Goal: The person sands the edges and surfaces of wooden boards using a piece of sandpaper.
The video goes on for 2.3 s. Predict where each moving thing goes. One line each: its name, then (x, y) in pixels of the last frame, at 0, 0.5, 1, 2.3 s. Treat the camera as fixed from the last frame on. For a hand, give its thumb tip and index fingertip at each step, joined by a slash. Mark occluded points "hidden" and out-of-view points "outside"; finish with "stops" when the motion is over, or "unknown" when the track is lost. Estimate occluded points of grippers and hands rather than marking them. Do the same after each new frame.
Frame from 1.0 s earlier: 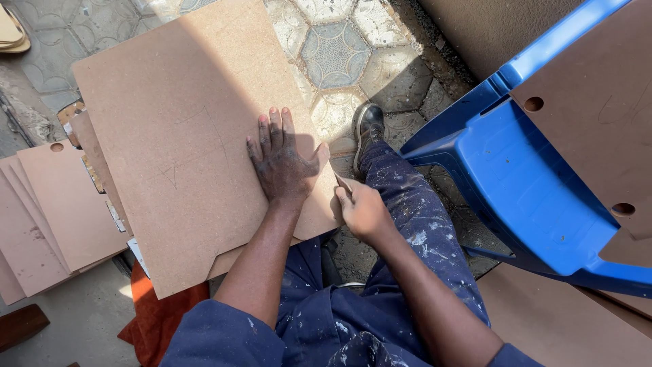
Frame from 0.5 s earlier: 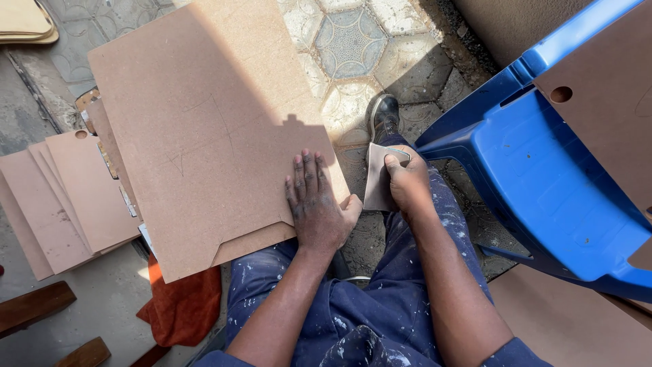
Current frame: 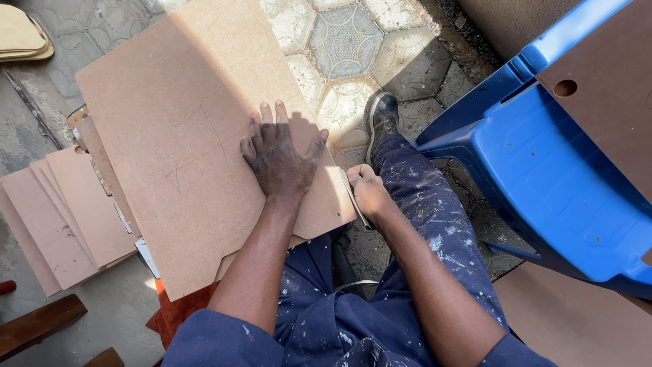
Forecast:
piece of sandpaper: (354, 198) (343, 188) (333, 159) (298, 117)
left hand: (328, 132)/(278, 102) (318, 135)/(274, 103) (316, 135)/(273, 104) (279, 132)/(273, 112)
right hand: (349, 172)/(348, 177) (347, 166)/(351, 175) (336, 141)/(338, 154) (293, 91)/(318, 88)

